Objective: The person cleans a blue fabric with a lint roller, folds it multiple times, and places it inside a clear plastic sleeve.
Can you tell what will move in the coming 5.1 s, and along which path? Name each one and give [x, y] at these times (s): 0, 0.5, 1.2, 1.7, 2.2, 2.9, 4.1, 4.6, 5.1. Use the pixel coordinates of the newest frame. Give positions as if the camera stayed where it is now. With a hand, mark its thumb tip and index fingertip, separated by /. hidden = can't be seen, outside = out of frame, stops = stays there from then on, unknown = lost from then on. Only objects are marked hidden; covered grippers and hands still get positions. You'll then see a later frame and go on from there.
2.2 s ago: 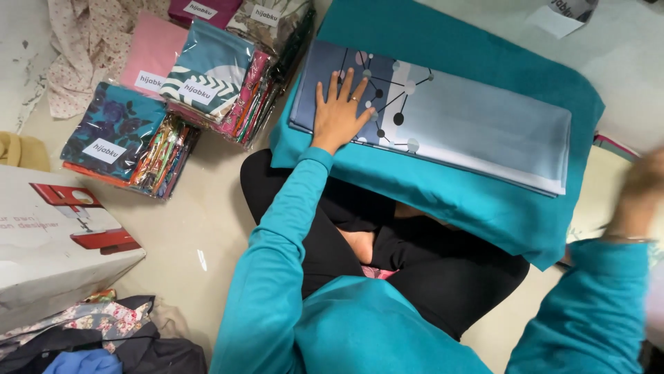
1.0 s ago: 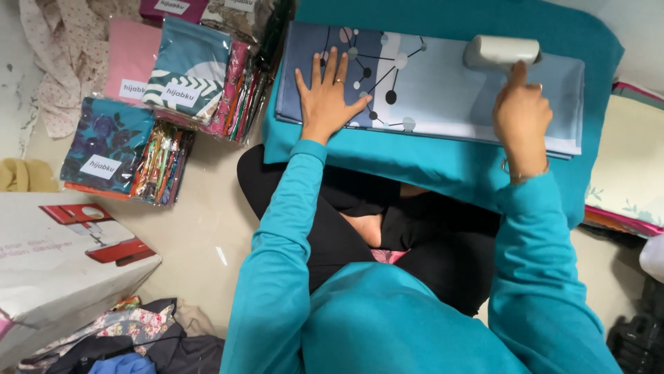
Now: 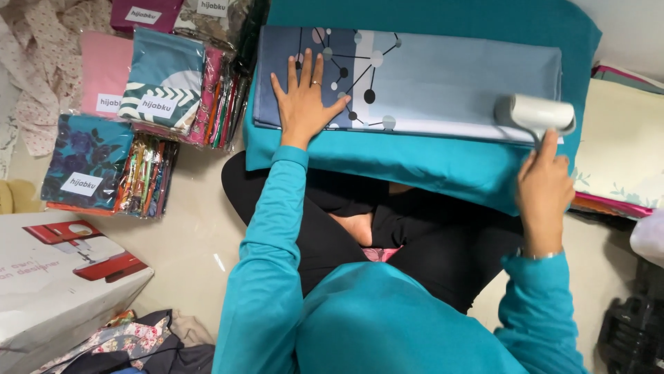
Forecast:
white lint roller: [539, 116] [385, 98] [483, 147] [409, 82] [435, 69] [512, 96] outside hidden hidden
right hand: [535, 153]/[554, 128] [427, 129]/[414, 102] [516, 178]/[511, 153] [429, 117]/[422, 86] [441, 109]/[442, 76] [509, 135]/[518, 105] outside unknown

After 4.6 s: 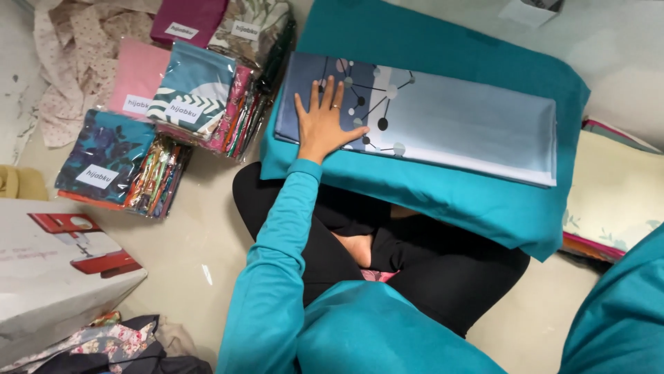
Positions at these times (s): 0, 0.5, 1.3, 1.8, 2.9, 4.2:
blue patterned fabric: [419, 118] [419, 118] [412, 105] [359, 104] [344, 90] outside
left hand: [367, 130]/[341, 83] [375, 134]/[349, 87] [458, 133]/[449, 105] [323, 101]/[327, 103] [290, 103]/[270, 92] outside

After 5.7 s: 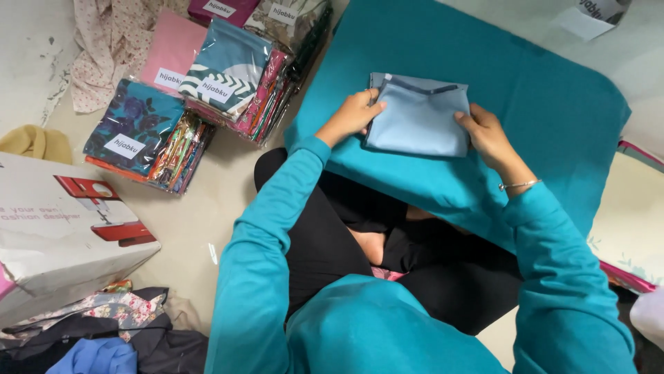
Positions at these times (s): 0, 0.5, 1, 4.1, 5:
blue patterned fabric: [419, 115] [417, 108] [413, 109] [529, 176] [564, 189]
clear plastic sleeve: hidden hidden hidden outside [452, 193]
left hand: [383, 104]/[381, 100] [376, 93]/[366, 92] [413, 108]/[407, 78] outside [444, 161]/[462, 131]
right hand: [460, 114]/[460, 121] [460, 100]/[461, 112] [415, 113]/[426, 83] [570, 182]/[576, 183] [535, 164]/[546, 163]

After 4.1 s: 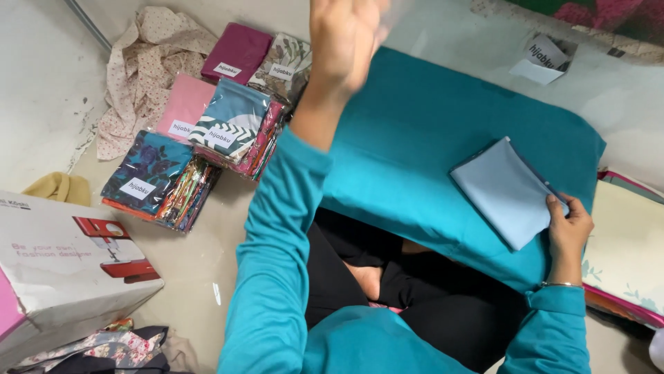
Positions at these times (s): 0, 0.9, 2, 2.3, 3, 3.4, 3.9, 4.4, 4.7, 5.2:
blue patterned fabric: [508, 192] [507, 189] [507, 189] [507, 189] [507, 189] [507, 192] [497, 189] [520, 173] [471, 195] [451, 196]
clear plastic sleeve: [396, 15] [421, 204] [422, 195] [419, 191] [416, 150] [415, 134] [388, 127] [394, 128] [388, 130] [381, 129]
left hand: outside [405, 173]/[423, 149] [414, 169]/[412, 165] [414, 162]/[413, 159] unknown
right hand: [551, 196]/[558, 197] [492, 174]/[502, 173] [462, 200]/[470, 194] [456, 203]/[464, 195] [517, 151]/[531, 135] [518, 186]/[534, 179] [510, 198]/[509, 182] [535, 193]/[536, 183] [490, 210]/[483, 201] [455, 211]/[452, 198]

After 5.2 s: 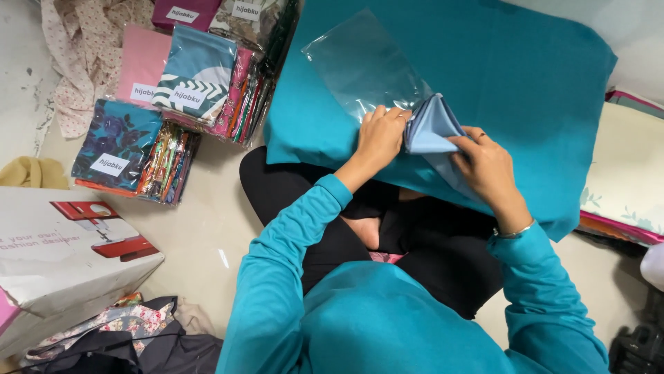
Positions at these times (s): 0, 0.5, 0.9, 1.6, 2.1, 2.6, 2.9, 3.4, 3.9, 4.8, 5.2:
blue patterned fabric: [446, 143] [452, 155] [451, 137] [457, 142] [451, 143] [450, 137] [449, 140] [446, 136] [443, 134] [413, 119] [394, 145]
clear plastic sleeve: [366, 73] [384, 74] [378, 77] [375, 75] [369, 74] [373, 72] [372, 73] [369, 74] [364, 75] [351, 86] [328, 115]
left hand: [395, 134]/[405, 121] [393, 143]/[417, 113] [398, 148]/[421, 109] [404, 124]/[416, 107] [401, 129]/[411, 115] [424, 129]/[439, 105] [436, 87]/[442, 89] [432, 95]/[445, 82] [420, 103]/[429, 95] [394, 141]/[384, 143] [373, 173]/[365, 182]
right hand: [452, 157]/[448, 144] [460, 157]/[453, 147] [457, 141]/[453, 128] [422, 138]/[426, 126] [421, 139]/[410, 120] [471, 143]/[499, 124] [474, 148]/[482, 134] [475, 142]/[472, 125] [476, 137]/[479, 119] [416, 155]/[414, 145] [433, 152]/[447, 124]

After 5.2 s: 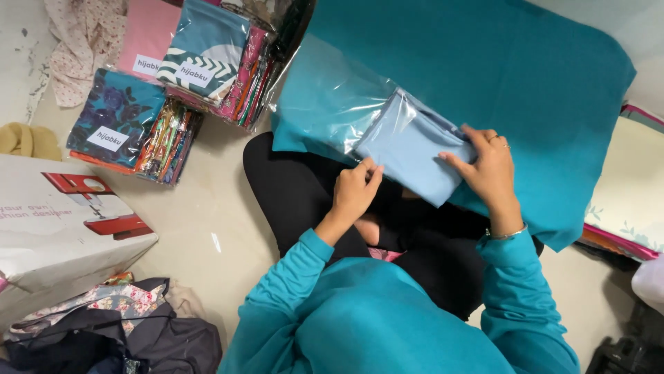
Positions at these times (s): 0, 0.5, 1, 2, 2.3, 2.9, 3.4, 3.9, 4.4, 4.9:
blue patterned fabric: [415, 145] [409, 146] [419, 148] [440, 163] [434, 161] [435, 165] [438, 166] [449, 140] [430, 126] [421, 123]
clear plastic sleeve: [342, 106] [338, 110] [345, 115] [392, 80] [384, 86] [374, 111] [387, 106] [420, 113] [416, 103] [411, 103]
left hand: [383, 170]/[373, 178] [383, 169]/[366, 164] [397, 162]/[383, 152] [413, 134]/[405, 139] [414, 145]/[404, 151] [384, 136]/[410, 141] [401, 140]/[423, 145] [435, 146]/[444, 148] [434, 149]/[423, 146] [446, 176]/[450, 141]
right hand: [446, 155]/[464, 128] [435, 135]/[444, 136] [447, 134]/[449, 130] [469, 185]/[460, 183] [462, 180]/[457, 174] [466, 192]/[469, 180] [466, 190]/[471, 177] [479, 158]/[483, 145] [469, 153]/[466, 150] [465, 155]/[464, 147]

